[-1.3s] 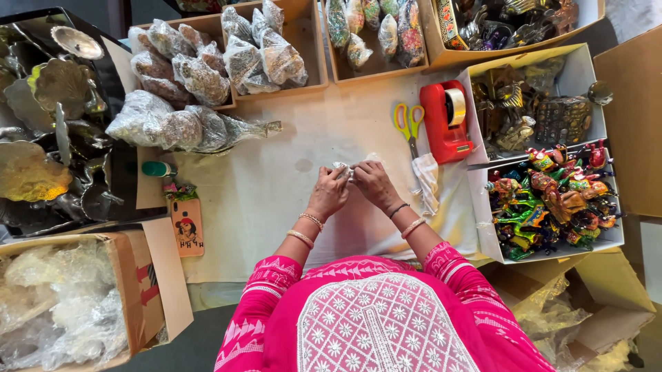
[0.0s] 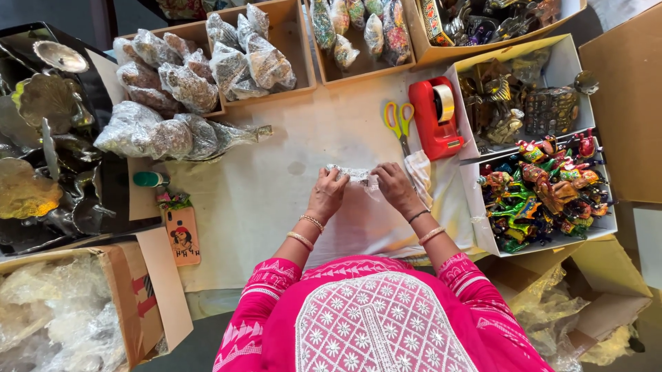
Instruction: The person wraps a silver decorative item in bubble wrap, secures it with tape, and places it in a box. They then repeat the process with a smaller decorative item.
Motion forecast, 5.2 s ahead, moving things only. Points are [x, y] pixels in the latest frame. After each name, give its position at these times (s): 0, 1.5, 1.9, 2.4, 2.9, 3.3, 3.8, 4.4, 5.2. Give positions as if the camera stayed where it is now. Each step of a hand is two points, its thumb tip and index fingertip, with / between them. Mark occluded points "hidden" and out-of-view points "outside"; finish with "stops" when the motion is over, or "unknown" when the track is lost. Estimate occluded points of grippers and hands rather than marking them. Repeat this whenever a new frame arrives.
right hand: [375, 182]/[373, 174] [377, 188]/[374, 174] [363, 174]/[360, 165] [359, 173]/[357, 167] [361, 173]/[357, 165] [354, 187]/[347, 172] [352, 182]/[344, 174] [347, 181]/[346, 178] [383, 167]/[378, 158]

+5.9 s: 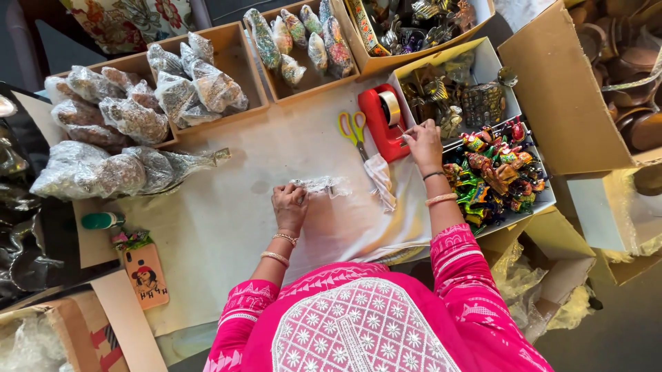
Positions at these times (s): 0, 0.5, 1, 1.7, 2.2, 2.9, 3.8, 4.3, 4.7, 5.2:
strip of clear tape: [400, 134] [408, 142] [407, 153] [386, 185] [308, 191] hidden hidden hidden hidden hidden
left hand: [308, 194]/[305, 194] [307, 196]/[305, 194] [304, 196]/[302, 195] [304, 196]/[302, 194] [304, 195]/[301, 194] [304, 199]/[299, 187] [305, 199]/[300, 184] [314, 196]/[308, 184] [323, 187]/[321, 185] [325, 183]/[327, 180]
right hand: [404, 137]/[408, 135] [410, 146]/[416, 139] [408, 149]/[410, 150] [384, 181]/[385, 182] [306, 191]/[310, 188] [301, 190]/[306, 180] [330, 176]/[336, 166] [334, 216]/[324, 171] [331, 199]/[327, 181] [336, 198]/[336, 171]

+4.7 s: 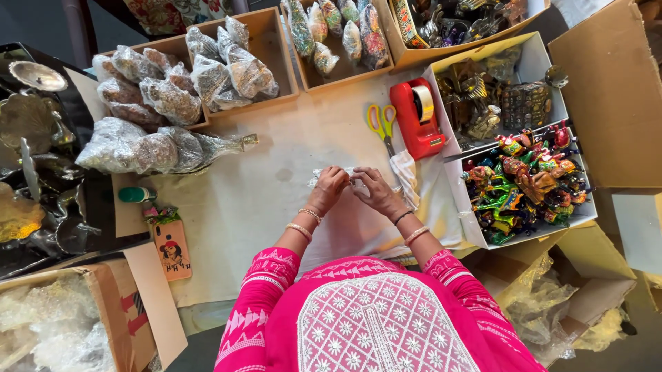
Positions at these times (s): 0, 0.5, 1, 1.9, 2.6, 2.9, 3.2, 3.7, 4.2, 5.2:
small decorative item in bubble wrap: [343, 180] [348, 180] [342, 182] [343, 195] stops
strip of clear tape: hidden hidden hidden hidden hidden hidden hidden hidden [428, 129] [430, 154]
left hand: [347, 182]/[345, 179] [349, 178]/[351, 174] [349, 179]/[349, 174] [344, 179]/[343, 171] [340, 178]/[344, 172] [345, 182]/[344, 170] [344, 185]/[345, 173] [347, 182]/[345, 173] [343, 183]/[344, 176] [342, 183]/[333, 184]
right hand: [354, 194]/[351, 176] [360, 193]/[361, 166] [356, 183]/[357, 179] [351, 180]/[347, 166] [350, 184]/[348, 180] [353, 197]/[349, 184] [353, 203]/[348, 187] [434, 138]/[438, 125] [435, 131]/[439, 130] [428, 151]/[427, 152]

